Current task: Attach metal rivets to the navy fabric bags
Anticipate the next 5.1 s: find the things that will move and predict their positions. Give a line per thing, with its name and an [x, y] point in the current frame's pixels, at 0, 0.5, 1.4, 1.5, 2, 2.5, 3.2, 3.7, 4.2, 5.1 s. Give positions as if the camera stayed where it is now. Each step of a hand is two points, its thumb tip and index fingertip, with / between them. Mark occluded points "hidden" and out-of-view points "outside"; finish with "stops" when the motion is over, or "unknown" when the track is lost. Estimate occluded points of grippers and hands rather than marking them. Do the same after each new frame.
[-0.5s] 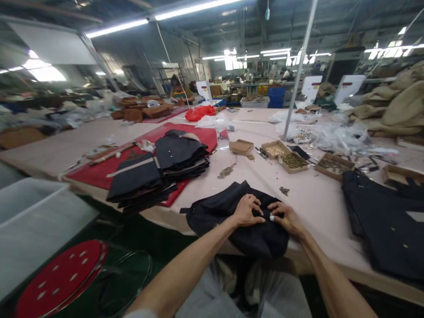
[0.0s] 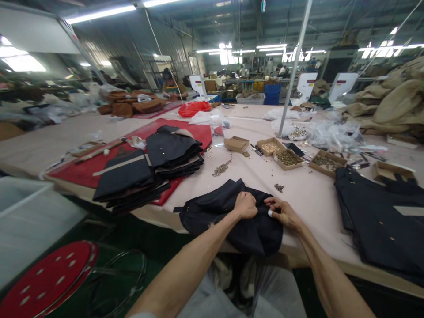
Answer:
navy fabric bag: [232, 217] [233, 216] [233, 215] [233, 215] [231, 217] [230, 215] [231, 220] [219, 218] [223, 218] [229, 217]
left hand: [256, 209]/[256, 208] [259, 210]/[257, 209] [266, 209]/[257, 204] [266, 209]/[257, 204] [265, 212]/[256, 204] [264, 213]/[256, 205] [260, 224]/[248, 202] [259, 219]/[254, 196] [258, 220]/[255, 201] [260, 212]/[255, 207]
right hand: [271, 214]/[272, 215] [273, 209]/[271, 209] [271, 211]/[269, 203] [271, 211]/[269, 204] [270, 212]/[267, 203] [271, 214]/[267, 204] [281, 199]/[281, 198] unknown

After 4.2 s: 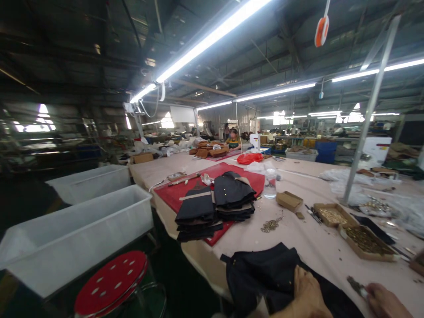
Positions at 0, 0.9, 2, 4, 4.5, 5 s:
navy fabric bag: [282, 283] [289, 286] [287, 282] [269, 259] [274, 265] [278, 268]
left hand: [335, 312]/[325, 278] [335, 301]/[326, 290] [324, 294]/[321, 284] [319, 277]/[316, 279] [326, 301]/[315, 283] [321, 297]/[323, 293]

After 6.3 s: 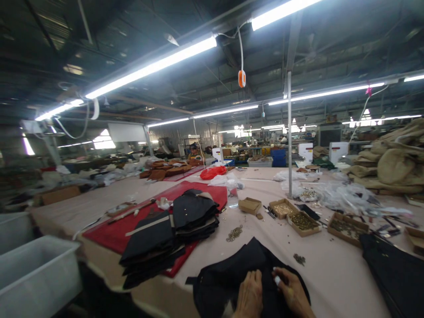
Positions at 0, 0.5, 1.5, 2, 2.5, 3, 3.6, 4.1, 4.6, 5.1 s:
navy fabric bag: [246, 281] [246, 282] [246, 282] [245, 281] [247, 282] [258, 302] [257, 299] [257, 301] [256, 301] [256, 297]
left hand: [254, 292]/[261, 276] [261, 279]/[264, 275] [272, 267]/[271, 264] [274, 273]/[273, 262] [273, 280]/[272, 278] [280, 276]/[277, 278] [286, 284]/[284, 289] [286, 289]/[286, 292] [286, 289]/[286, 292] [291, 289]/[290, 295]
right hand: [277, 280]/[273, 272] [276, 277]/[273, 271] [280, 288]/[279, 287] [280, 289]/[278, 288] [280, 281]/[282, 282] [289, 281]/[286, 280] [289, 281]/[286, 280] [293, 289]/[289, 287] [304, 295]/[299, 290] [303, 297]/[298, 292]

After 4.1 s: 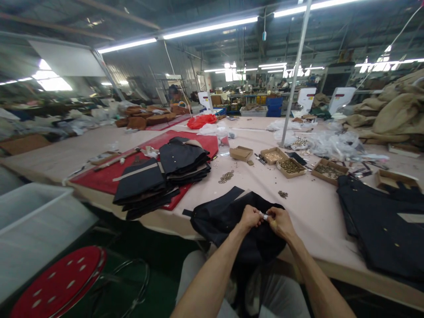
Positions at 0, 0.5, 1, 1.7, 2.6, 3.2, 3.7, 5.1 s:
left hand: [264, 217]/[263, 219] [264, 217]/[263, 218] [267, 217]/[267, 220] [266, 216]/[265, 216] [266, 218]/[265, 218] [265, 218]/[265, 218] [265, 221]/[265, 218] [255, 213]/[254, 211]
right hand: [269, 217]/[267, 216] [278, 220]/[274, 217] [277, 221]/[273, 218] [279, 216]/[277, 215] [274, 219]/[271, 216] [268, 220]/[266, 216] [267, 218]/[270, 220] [261, 219]/[259, 213]

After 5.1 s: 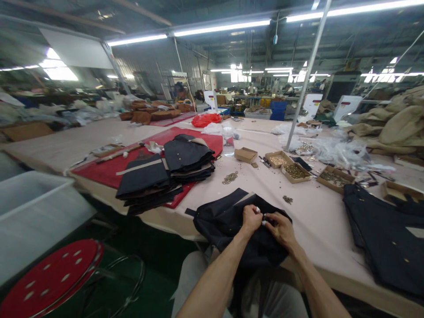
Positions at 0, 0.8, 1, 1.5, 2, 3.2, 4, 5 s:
left hand: [261, 216]/[260, 213] [262, 219]/[261, 215] [262, 219]/[262, 216] [263, 219]/[262, 217] [262, 216]/[262, 215] [262, 221]/[262, 221] [260, 220]/[261, 220] [253, 224]/[256, 219]
right hand: [267, 222]/[266, 216] [271, 219]/[270, 219] [271, 219]/[271, 220] [270, 219]/[272, 220] [303, 200]/[302, 200] [290, 204]/[291, 204] [267, 221]/[264, 221] [266, 219]/[265, 218]

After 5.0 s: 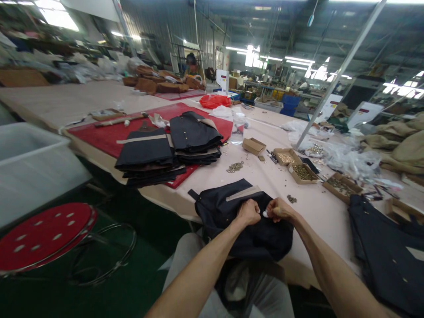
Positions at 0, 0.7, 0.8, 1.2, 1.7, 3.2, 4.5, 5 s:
navy fabric bag: [244, 220] [244, 219] [244, 219] [244, 220] [247, 228] [272, 224] [273, 225] [265, 216]
left hand: [258, 219]/[260, 214] [259, 214]/[261, 212] [259, 214]/[261, 213] [264, 217]/[265, 215] [275, 224]/[284, 203] [292, 229]/[293, 200] [291, 203]/[287, 196] [284, 192]/[288, 187]
right hand: [271, 216]/[269, 214] [268, 214]/[270, 212] [268, 215]/[270, 213] [292, 222]/[294, 216] [296, 226]/[293, 217] [291, 194]/[285, 184] [296, 222]/[298, 228] [279, 231]/[286, 207]

